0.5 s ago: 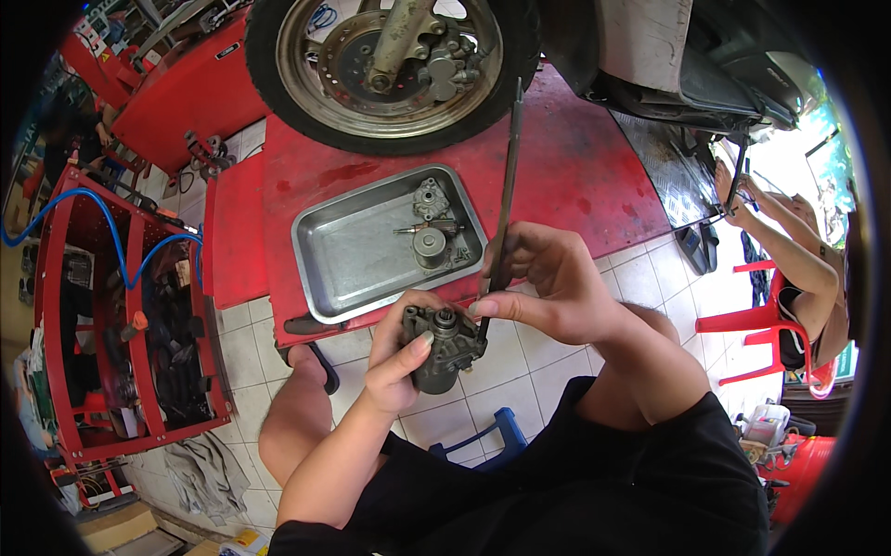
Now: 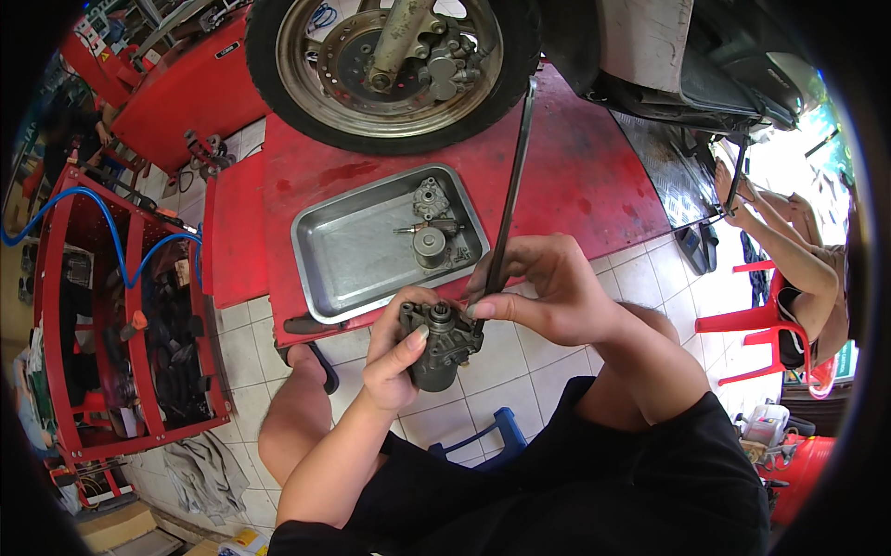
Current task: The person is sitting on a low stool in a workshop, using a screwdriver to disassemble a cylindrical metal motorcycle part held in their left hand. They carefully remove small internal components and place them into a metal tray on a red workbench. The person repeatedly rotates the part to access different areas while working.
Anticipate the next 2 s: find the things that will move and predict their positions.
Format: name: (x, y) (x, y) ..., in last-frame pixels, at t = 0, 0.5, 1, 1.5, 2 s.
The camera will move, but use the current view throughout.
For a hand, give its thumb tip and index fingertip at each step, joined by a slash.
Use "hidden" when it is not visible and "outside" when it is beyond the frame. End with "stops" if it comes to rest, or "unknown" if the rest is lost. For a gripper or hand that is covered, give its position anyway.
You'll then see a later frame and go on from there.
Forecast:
cylindrical metal motor part: (439, 345) (437, 345) (447, 354) (450, 354) (457, 355)
long dark screwdriver: (510, 202) (499, 197) (549, 226) (546, 226) (568, 223)
left hand: (420, 335)/(437, 301) (420, 336)/(437, 302) (443, 352)/(454, 309) (452, 354)/(462, 320) (462, 361)/(469, 323)
right hand: (479, 314)/(471, 286) (487, 294)/(468, 276) (497, 320)/(480, 298) (481, 348)/(483, 323) (502, 321)/(491, 306)

